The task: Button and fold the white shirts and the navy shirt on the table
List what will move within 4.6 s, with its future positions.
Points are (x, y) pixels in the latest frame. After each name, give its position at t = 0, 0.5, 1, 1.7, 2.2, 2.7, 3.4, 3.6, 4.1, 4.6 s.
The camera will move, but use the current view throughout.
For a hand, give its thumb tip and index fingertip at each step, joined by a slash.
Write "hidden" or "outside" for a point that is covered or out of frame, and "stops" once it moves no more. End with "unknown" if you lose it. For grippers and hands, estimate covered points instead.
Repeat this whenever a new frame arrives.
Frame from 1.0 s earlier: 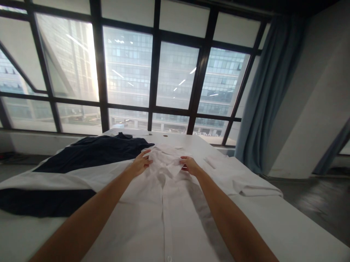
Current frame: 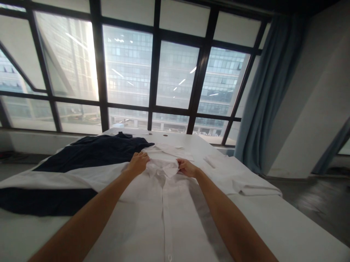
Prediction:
white button-up shirt: (164, 204) (164, 203) (164, 202) (164, 203) (164, 203) (164, 204) (164, 198) (164, 192) (163, 192) (161, 188)
left hand: (151, 160)/(152, 163) (160, 162)/(159, 164) (158, 159)/(157, 161) (166, 170)/(167, 170) (164, 170)/(168, 168) (163, 169)/(164, 166) (151, 156)/(150, 157) (154, 151)/(151, 147) (152, 159)/(150, 159) (147, 147)/(148, 145)
right hand: (177, 169)/(176, 165) (173, 165)/(173, 158) (175, 165)/(173, 154) (173, 163)/(175, 158) (173, 164)/(166, 160) (180, 157)/(175, 157) (176, 157)/(175, 155) (177, 153)/(175, 146) (173, 159)/(174, 159) (171, 150)/(172, 148)

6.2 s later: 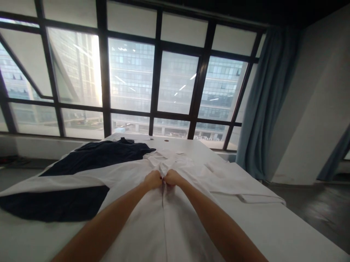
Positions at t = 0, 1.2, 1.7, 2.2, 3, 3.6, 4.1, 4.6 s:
white button-up shirt: (164, 204) (165, 211) (165, 210) (165, 209) (161, 208) (163, 205) (166, 209) (165, 226)
left hand: (161, 181)/(161, 183) (163, 178)/(163, 183) (164, 177)/(164, 185) (162, 179)/(162, 180) (160, 178)/(160, 171) (158, 188)/(156, 179) (161, 206)/(161, 201) outside/(152, 247)

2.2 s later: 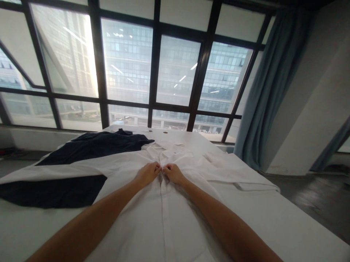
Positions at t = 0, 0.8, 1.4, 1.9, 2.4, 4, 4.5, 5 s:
white button-up shirt: (163, 196) (160, 195) (161, 193) (163, 196) (163, 211) (160, 189) (157, 213) (159, 224)
left hand: (160, 168)/(160, 169) (158, 168)/(159, 161) (156, 177)/(154, 169) (159, 194)/(159, 189) (143, 253)/(150, 231) (105, 159)/(105, 158) (106, 135)/(100, 135) (139, 173)/(138, 167)
right hand: (163, 169)/(163, 173) (161, 168)/(166, 159) (161, 173)/(165, 169) (172, 198)/(179, 200) (188, 229)/(177, 215) (168, 176)/(169, 172) (162, 178)/(167, 175) (158, 181)/(156, 180)

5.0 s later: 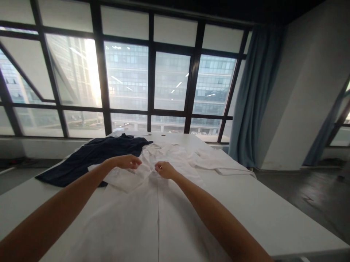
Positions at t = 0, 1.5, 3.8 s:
left hand: (142, 161)/(141, 158) (150, 164)/(153, 165) (141, 175)/(141, 178)
right hand: (156, 167)/(155, 168) (165, 147)/(161, 154) (178, 188)/(176, 182)

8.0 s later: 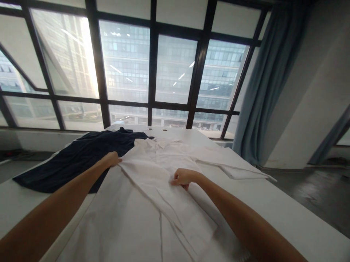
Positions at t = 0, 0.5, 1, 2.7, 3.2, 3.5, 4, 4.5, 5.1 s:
white button-up shirt: (157, 195) (158, 183) (158, 181) hidden (161, 188) (161, 187) (159, 197) (155, 207) (155, 203)
right hand: (172, 184)/(176, 187) (170, 176)/(174, 180) (171, 177)/(174, 180) unknown

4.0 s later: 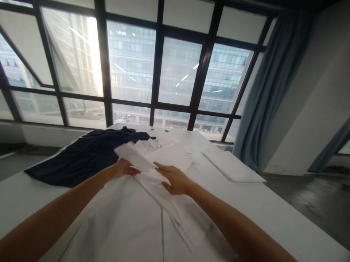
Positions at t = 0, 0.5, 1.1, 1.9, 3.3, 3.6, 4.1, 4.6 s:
white button-up shirt: (160, 195) (157, 204) (157, 200) (158, 203) (158, 181) stops
left hand: (137, 152)/(142, 161) (131, 187)/(137, 174) (118, 210)/(126, 190) (149, 211)/(157, 194) (148, 155)/(146, 152) (144, 148)/(143, 147) (142, 138)/(140, 139) (148, 147)/(146, 143)
right hand: (164, 181)/(156, 169) (167, 192)/(160, 188) (178, 179)/(176, 177) (191, 169)/(195, 168) (173, 150)/(179, 146) (177, 147)/(179, 147) (181, 141)/(182, 140) (173, 148)/(176, 143)

